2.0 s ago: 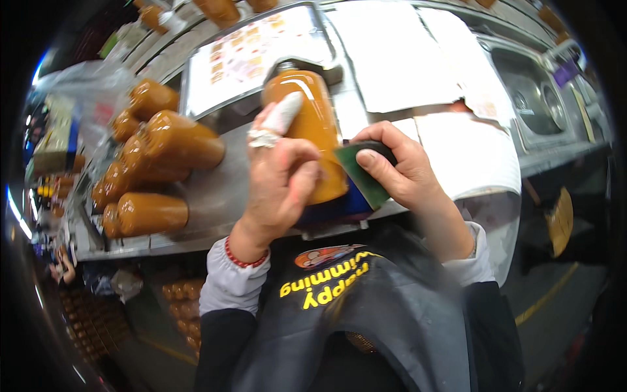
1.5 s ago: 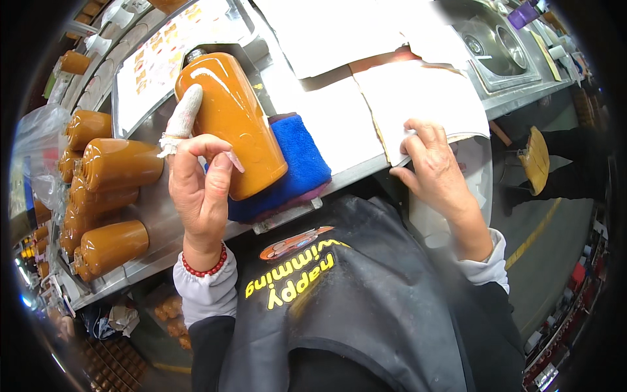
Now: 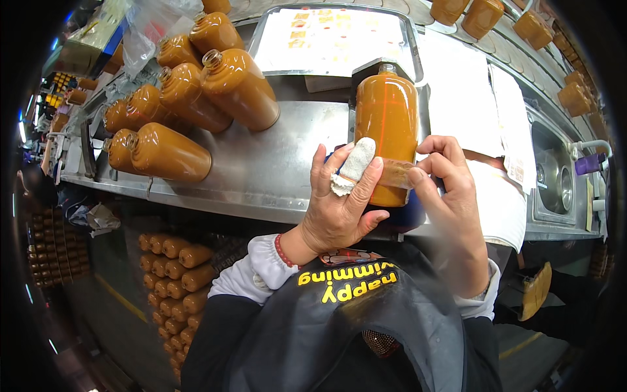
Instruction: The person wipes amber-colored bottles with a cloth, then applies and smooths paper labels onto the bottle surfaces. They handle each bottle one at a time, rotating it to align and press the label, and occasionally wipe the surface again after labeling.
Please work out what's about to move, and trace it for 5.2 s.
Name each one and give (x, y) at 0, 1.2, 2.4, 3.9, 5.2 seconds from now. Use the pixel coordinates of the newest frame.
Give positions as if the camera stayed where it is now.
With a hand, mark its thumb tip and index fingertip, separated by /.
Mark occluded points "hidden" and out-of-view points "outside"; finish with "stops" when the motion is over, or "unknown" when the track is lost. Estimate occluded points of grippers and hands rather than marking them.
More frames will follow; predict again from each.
green squeegee card: (437, 185) (425, 172) (385, 190) hidden hidden
gold patterned label: (395, 173) (394, 173) (379, 165) (390, 170) (390, 170)
left hand: (389, 215)/(377, 160) (373, 204)/(383, 154) (376, 201)/(351, 128) (439, 226)/(455, 209) (451, 168)/(433, 136)
right hand: (413, 174)/(417, 178) (428, 157)/(433, 155) (404, 202)/(394, 185) (493, 194)/(489, 175) (452, 128)/(453, 119)

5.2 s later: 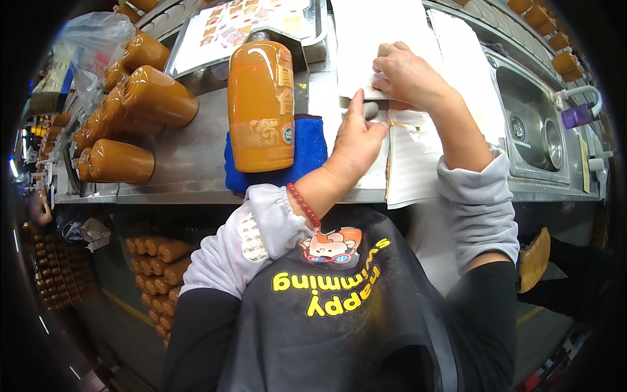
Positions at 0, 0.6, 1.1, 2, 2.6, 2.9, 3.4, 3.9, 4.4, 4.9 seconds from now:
white translucent cover sheet: (380, 41) (396, 37) (392, 4) hidden hidden hidden hidden hidden hidden hidden
left hand: (382, 124)/(360, 94) (391, 131)/(357, 100) (393, 135)/(356, 101) (376, 123)/(360, 100) (391, 126)/(380, 121) (388, 122)/(380, 115) (373, 115)/(362, 105) (382, 122)/(382, 128) (389, 133)/(384, 121) (389, 128)/(387, 124)
right hand: (379, 81)/(381, 71) (409, 23)/(408, 24) (417, 20)/(421, 20) (506, 242)/(508, 235) (413, 119)/(399, 106) (407, 122)/(397, 110) (387, 85)/(386, 76) (407, 75)/(405, 67) (414, 124)/(406, 112) (413, 127)/(403, 114)

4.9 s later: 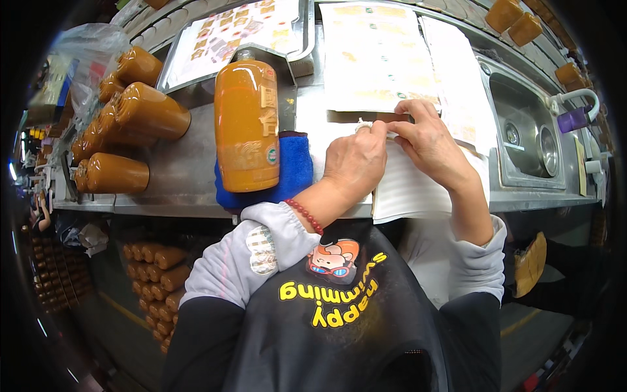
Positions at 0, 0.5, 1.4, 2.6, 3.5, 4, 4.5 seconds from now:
amber bottle: (247, 123) (247, 123) (257, 123) (241, 123) (256, 119) stops
thin gold label strip: (391, 136) (420, 142) hidden (138, 228) (145, 207) stops
left hand: (377, 142)/(375, 137) (397, 140)/(394, 124) (260, 186)/(220, 145) (251, 203)/(247, 190) (252, 178)/(229, 154) (254, 178)/(233, 153) (248, 177)/(233, 153)
right hand: (400, 141)/(391, 127) (413, 150)/(418, 145) (520, 133)/(522, 134) (277, 205)/(279, 198) (281, 182)/(291, 181) (284, 183)/(296, 181) (284, 182)/(296, 180)

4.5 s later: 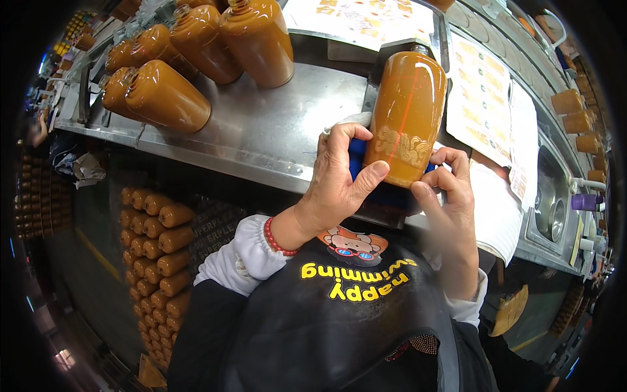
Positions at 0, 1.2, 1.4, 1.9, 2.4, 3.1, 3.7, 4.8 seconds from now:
amber bottle: (408, 117) (409, 117) (409, 115) (407, 118) (408, 118) (418, 113) (408, 117) (423, 115)
gold patterned label: (402, 146) (403, 145) (403, 145) (402, 147) (401, 147) (417, 139) (402, 146) (410, 152)
left hand: (388, 168)/(366, 134) (363, 155)/(355, 132) (374, 199)/(397, 189) (364, 180)/(372, 158) (378, 167)/(364, 127) (376, 179)/(377, 154) (377, 167)/(364, 131) (371, 182)/(391, 168)
right hand: (413, 186)/(423, 188) (411, 184)/(424, 188) (410, 185)/(424, 188) (411, 184)/(423, 186) (408, 185)/(423, 187) (429, 175)/(438, 181) (409, 185)/(426, 187) (391, 190)/(404, 183)

